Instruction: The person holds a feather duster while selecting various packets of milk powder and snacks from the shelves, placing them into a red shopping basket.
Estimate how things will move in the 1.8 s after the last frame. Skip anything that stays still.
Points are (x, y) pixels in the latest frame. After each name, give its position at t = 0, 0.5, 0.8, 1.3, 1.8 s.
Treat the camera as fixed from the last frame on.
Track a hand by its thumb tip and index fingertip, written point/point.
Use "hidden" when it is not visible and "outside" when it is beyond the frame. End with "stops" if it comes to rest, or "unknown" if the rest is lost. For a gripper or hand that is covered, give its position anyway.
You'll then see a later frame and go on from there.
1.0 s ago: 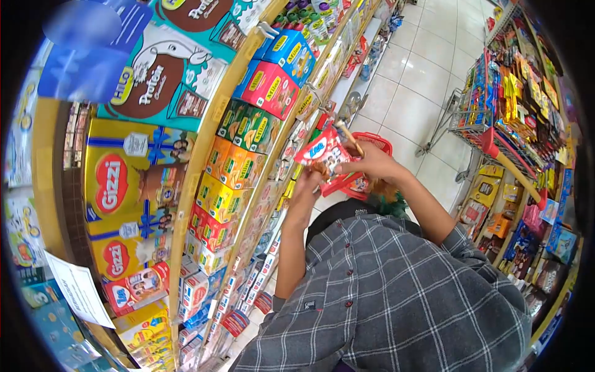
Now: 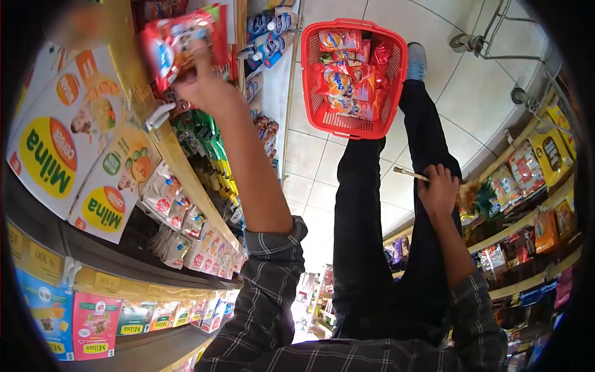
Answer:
red milk powder packet: (184, 45) (153, 48) (145, 55) (145, 54) (140, 57)
feather duster with wooden handle: (467, 193) (481, 179) (484, 172) stops
left hand: (199, 43)/(182, 50) (154, 51)/(152, 51) (150, 46)/(147, 46) (166, 31)/(159, 29) (308, 77)/(306, 75)
right hand: (424, 181)/(428, 175) (439, 172)/(441, 165) (442, 168)/(444, 160) (440, 164)/(444, 158) (441, 161)/(446, 159)

